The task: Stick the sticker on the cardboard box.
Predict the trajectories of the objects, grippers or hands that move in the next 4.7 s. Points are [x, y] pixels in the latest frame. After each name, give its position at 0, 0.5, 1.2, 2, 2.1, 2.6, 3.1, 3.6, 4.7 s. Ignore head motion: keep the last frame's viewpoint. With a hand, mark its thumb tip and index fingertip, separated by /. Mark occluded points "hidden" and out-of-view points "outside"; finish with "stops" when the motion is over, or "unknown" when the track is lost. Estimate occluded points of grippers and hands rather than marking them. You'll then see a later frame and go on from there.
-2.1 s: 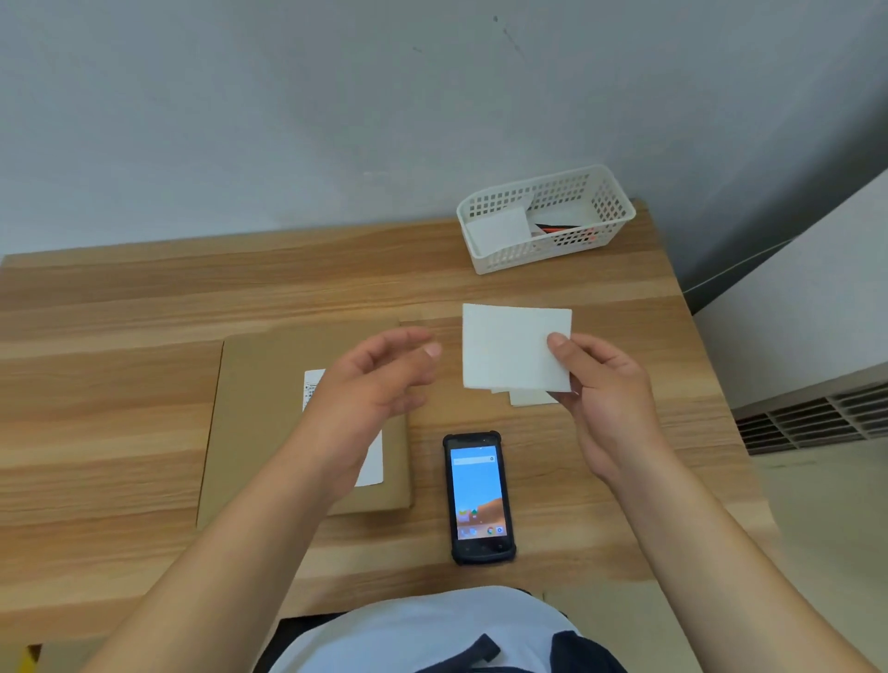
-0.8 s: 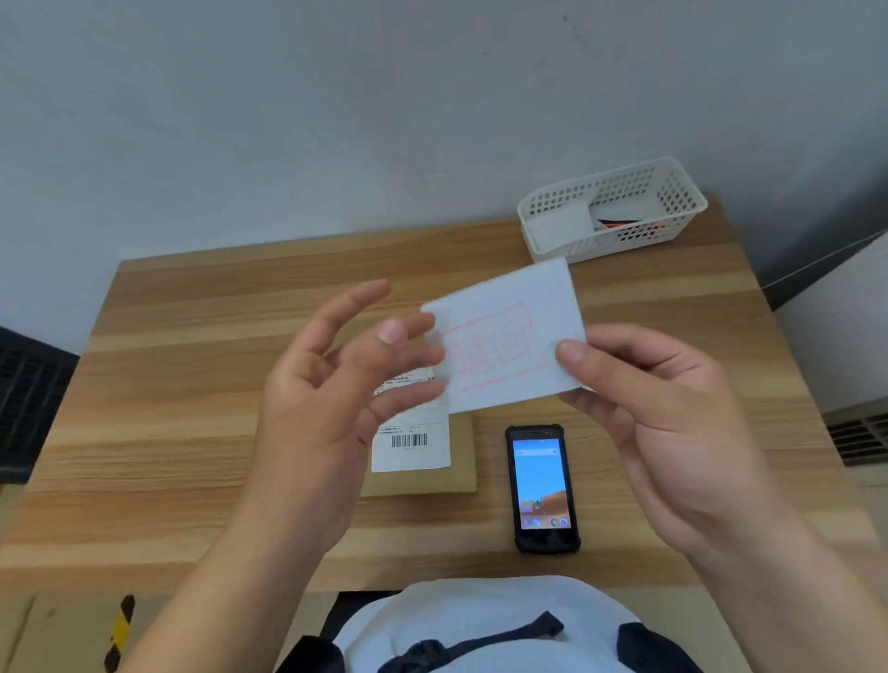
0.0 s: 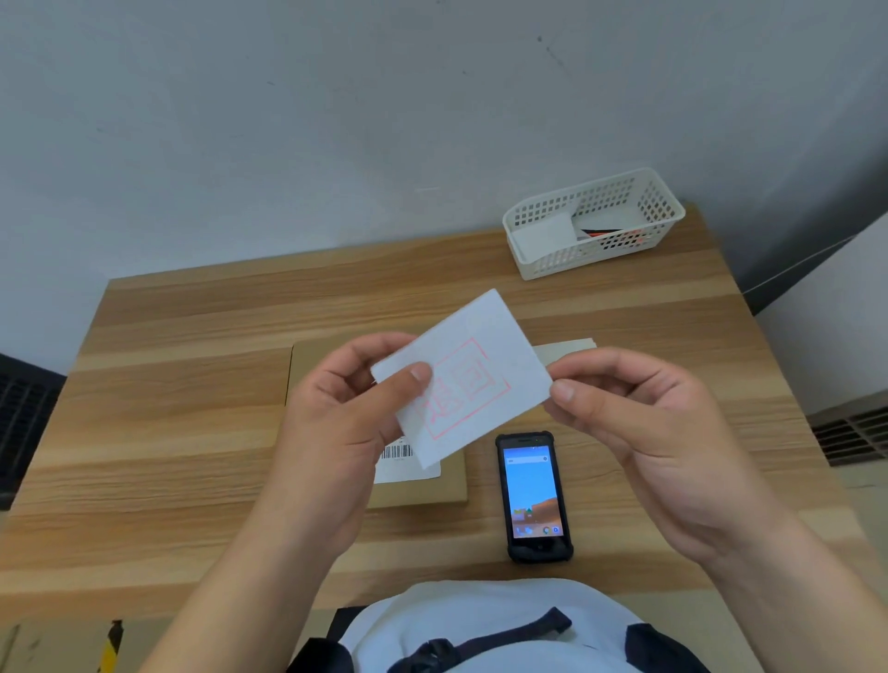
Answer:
white sticker with red stamp: [462, 377] [491, 381] [484, 425] [404, 364] [406, 368] [441, 366] [498, 393] [524, 386] [427, 351]
left hand: [427, 376]/[425, 353] [454, 376]/[454, 346] [462, 401]/[452, 337] [419, 416]/[408, 364] [424, 416]/[413, 363] [456, 414]/[442, 357] [526, 433]/[512, 402] [505, 412]/[512, 408] [372, 360]/[377, 358]
right hand: [564, 401]/[544, 378] [571, 394]/[572, 381] [550, 392]/[555, 391] [499, 432]/[489, 419] [499, 445]/[487, 427] [513, 435]/[514, 438] [531, 426]/[531, 427] [523, 420]/[527, 423] [647, 327]/[648, 326]

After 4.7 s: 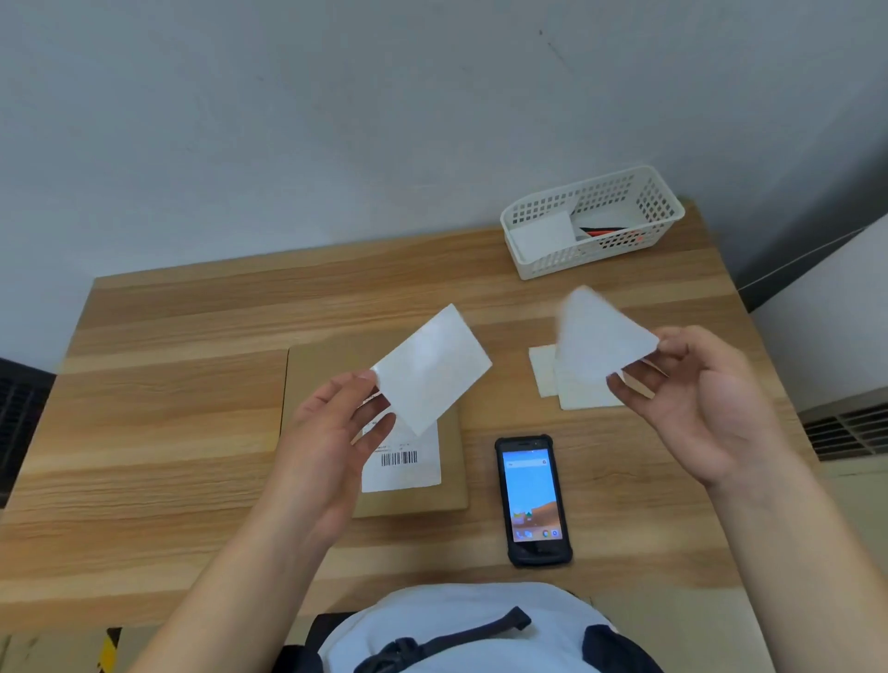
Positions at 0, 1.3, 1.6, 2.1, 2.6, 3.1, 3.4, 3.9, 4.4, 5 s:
white sticker with red stamp: [431, 368] [376, 394] [376, 389] [324, 413] [249, 430] [262, 468] [280, 448] [284, 398] [298, 370] [305, 371]
translucent sticker backing paper: [599, 337] [534, 241] [541, 232] stops
left hand: [375, 378]/[380, 376] [348, 390]/[357, 387] [360, 380]/[363, 376] [333, 389]/[343, 376] [274, 438]/[296, 420] [269, 455]/[268, 443] [276, 449]/[282, 438] [270, 410]/[267, 394] [284, 382]/[279, 364] [291, 379]/[282, 353]
right hand: [653, 344]/[656, 345] [517, 264]/[515, 256] [387, 408]/[398, 391] [379, 399]/[379, 392] [360, 414]/[319, 420] [360, 468]/[370, 451] [355, 450]/[364, 430] [339, 395]/[336, 393] [348, 372]/[346, 370] [355, 372]/[367, 358]

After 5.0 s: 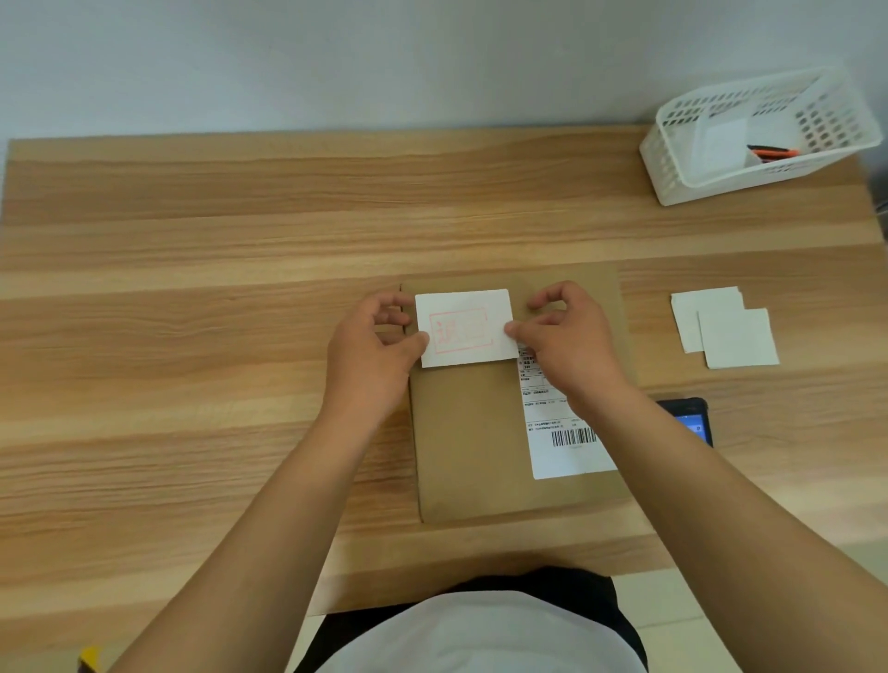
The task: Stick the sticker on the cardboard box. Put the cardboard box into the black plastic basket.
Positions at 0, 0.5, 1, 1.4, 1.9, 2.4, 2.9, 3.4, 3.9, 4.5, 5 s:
white sticker with red stamp: [466, 327] [467, 324] [465, 324] [465, 321] [460, 324] [467, 329] [467, 329] [461, 342] [184, 474] outside outside
flat cardboard box: [519, 389] [519, 389] [519, 389] [519, 389] [519, 389] [519, 389] [519, 389] [516, 393] [332, 486] outside outside
left hand: [424, 332]/[417, 297] [422, 334]/[432, 310] [430, 334]/[431, 307] [434, 318]/[421, 283] [431, 293]/[409, 264] [417, 298]/[406, 265] [411, 422]/[398, 399] [437, 466]/[421, 426] outside/[180, 616] outside outside
right hand: [507, 324]/[528, 306] [503, 318]/[523, 306] [504, 319]/[522, 306] [509, 290]/[515, 274] [466, 293]/[487, 259] [577, 317]/[620, 271] [635, 388]/[644, 368] [604, 437]/[602, 386] [445, 517]/[432, 444] outside outside

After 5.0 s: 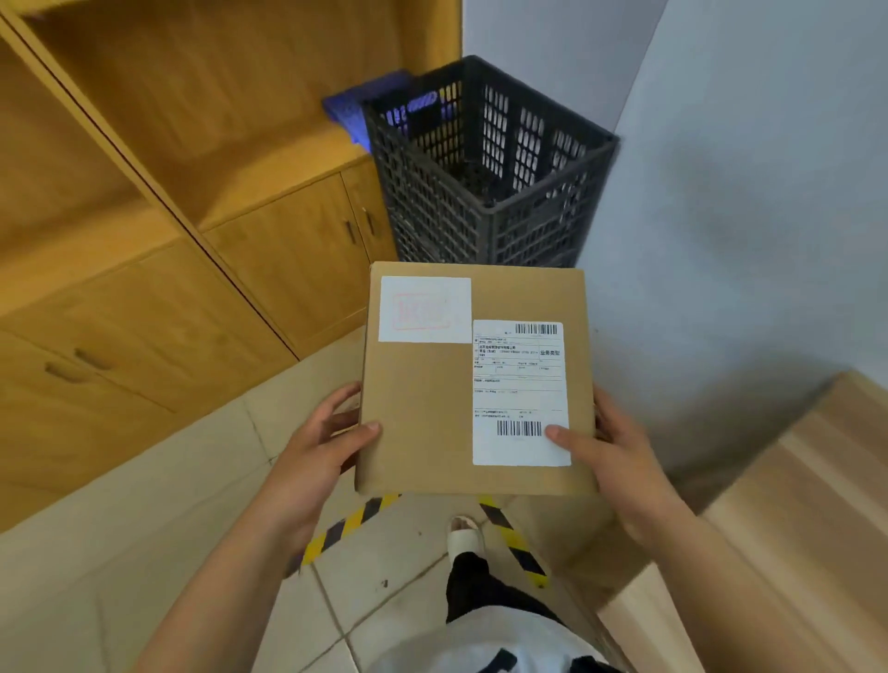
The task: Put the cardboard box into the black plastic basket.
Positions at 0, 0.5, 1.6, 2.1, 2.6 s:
white sticker with red stamp: [425, 309] [358, 163] [493, 76] [501, 155] [503, 175]
flat cardboard box: [477, 376] [401, 218] [497, 128] [493, 199] [499, 217]
left hand: [377, 421]/[371, 380] [313, 236]/[306, 204] [449, 85]/[458, 80] [473, 154]/[479, 161] [479, 178]/[482, 183]
right hand: [546, 428]/[563, 377] [447, 241]/[472, 209] [516, 126]/[543, 134] [513, 197]/[517, 208] [518, 210]/[531, 229]

